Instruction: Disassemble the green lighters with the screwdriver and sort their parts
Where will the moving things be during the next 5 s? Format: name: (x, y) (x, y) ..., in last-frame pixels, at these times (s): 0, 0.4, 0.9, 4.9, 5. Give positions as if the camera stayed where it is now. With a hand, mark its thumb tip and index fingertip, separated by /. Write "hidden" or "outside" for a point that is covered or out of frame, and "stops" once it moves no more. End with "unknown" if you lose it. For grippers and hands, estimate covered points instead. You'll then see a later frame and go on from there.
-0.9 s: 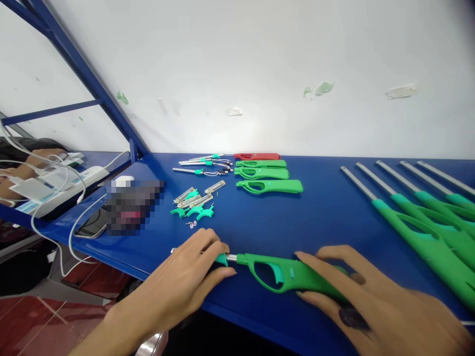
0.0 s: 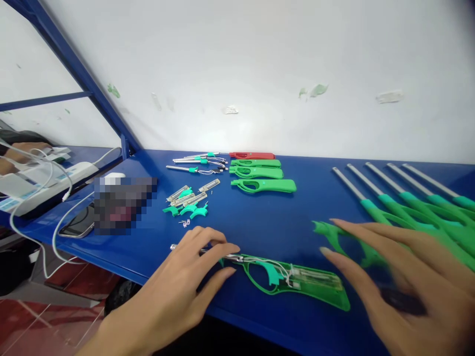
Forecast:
green lighter cover half: (369, 251) (348, 251) stops
green lighter base half: (295, 283) (297, 282) (295, 282) hidden (289, 274)
teal lighter trigger: (272, 274) (273, 273) (258, 260) (236, 236) (236, 236)
clear fuel tank: (314, 278) (315, 280) (311, 276) (229, 216) (229, 216)
dark red-handled screwdriver: (401, 300) (371, 318) (360, 306) hidden (360, 316)
left hand: (230, 267)/(243, 255) (259, 262)/(265, 268) (241, 249)/(246, 255) (228, 245)/(234, 235) (228, 261)/(238, 254)
right hand: (336, 251)/(337, 224) (324, 284)/(310, 262) (337, 289)/(304, 277) unknown

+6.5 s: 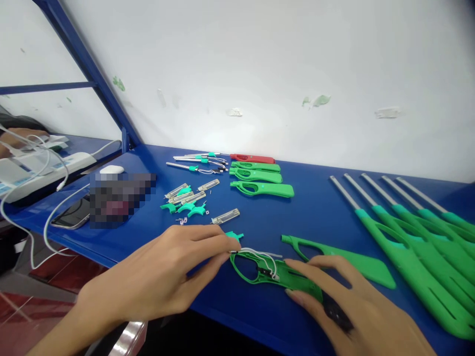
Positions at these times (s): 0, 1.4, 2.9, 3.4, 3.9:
green lighter cover half: (340, 256) hidden hidden hidden (312, 261)
green lighter base half: (281, 275) (300, 243) (273, 217) stops
metal nozzle tube with teal collar and wires: (212, 247) (190, 165) (190, 174) (190, 174) (183, 171)
left hand: (224, 256)/(243, 256) (193, 157)/(196, 157) (199, 180)/(202, 172) (200, 179)/(202, 170) (208, 181)/(211, 182)
right hand: (297, 288)/(284, 264) (318, 264)/(319, 238) unknown

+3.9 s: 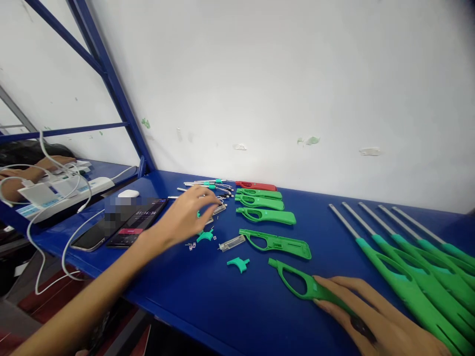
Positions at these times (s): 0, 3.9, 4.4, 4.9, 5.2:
green lighter cover half: (319, 291) (273, 225) stops
dark red-handled screwdriver: hidden outside (419, 355) (389, 330) (378, 316)
green long-neck lighter: (393, 280) (256, 299) stops
left hand: (218, 207)/(220, 207) (252, 309)/(271, 278) (251, 309)/(275, 284) stops
right hand: (330, 309)/(312, 286) outside outside (399, 319)/(368, 305) (349, 302)/(357, 287)

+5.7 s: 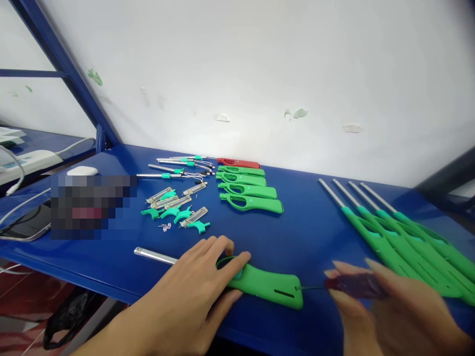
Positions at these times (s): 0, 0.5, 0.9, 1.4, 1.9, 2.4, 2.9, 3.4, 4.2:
dark red-handled screwdriver: (353, 286) (343, 277) (342, 276) (341, 277) (345, 290) (353, 281) (351, 281) (356, 287) (359, 279)
right hand: (333, 277)/(348, 270) (326, 276)/(335, 268) (314, 276)/(331, 264) (310, 276)/(327, 262) (310, 283)/(338, 258) (323, 275)/(337, 268) (317, 278)/(342, 276) (320, 277)/(348, 280) (327, 275)/(348, 271)

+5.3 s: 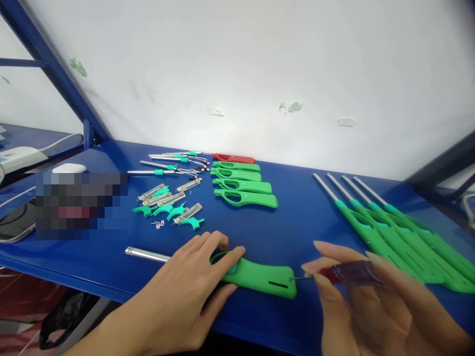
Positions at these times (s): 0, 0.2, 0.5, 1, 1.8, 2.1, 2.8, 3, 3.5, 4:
dark red-handled screwdriver: (347, 273) (349, 276) (380, 283) (353, 270) (349, 264) (344, 275) (347, 262) (349, 271) (352, 263) (347, 273)
right hand: (314, 268)/(329, 262) (317, 272)/(330, 273) (327, 272)/(364, 267) (318, 265)/(339, 258) (318, 263)/(333, 243) (308, 267)/(328, 263) (318, 261)/(337, 246) (316, 263)/(344, 254) (320, 262)/(346, 240) (314, 266)/(342, 259)

